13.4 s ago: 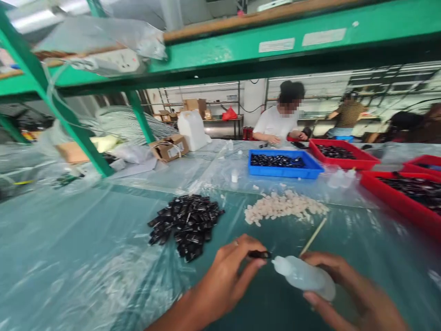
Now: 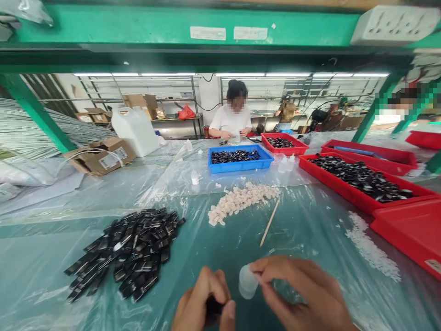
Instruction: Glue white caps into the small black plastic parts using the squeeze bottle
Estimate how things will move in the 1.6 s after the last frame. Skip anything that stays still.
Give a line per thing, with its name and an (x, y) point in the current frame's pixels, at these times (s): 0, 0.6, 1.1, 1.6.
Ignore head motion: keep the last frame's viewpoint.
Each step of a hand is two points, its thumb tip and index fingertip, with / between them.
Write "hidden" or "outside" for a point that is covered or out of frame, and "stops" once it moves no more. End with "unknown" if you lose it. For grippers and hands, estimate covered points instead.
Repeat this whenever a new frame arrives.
right hand: (265, 271)/(262, 282) (301, 253)/(300, 253) (298, 187)/(299, 184) (273, 251)/(257, 254)

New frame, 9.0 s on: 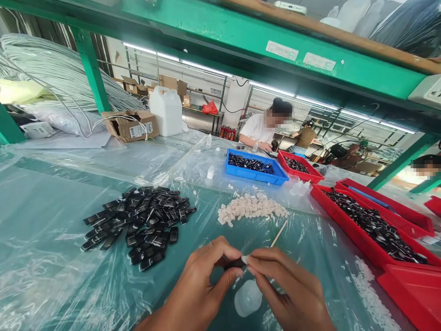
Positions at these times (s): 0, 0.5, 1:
left hand: (240, 265)/(245, 268) (238, 274)/(242, 268) (237, 273)/(243, 275)
right hand: (255, 268)/(246, 264) (254, 273)/(247, 266) (254, 275)/(251, 275)

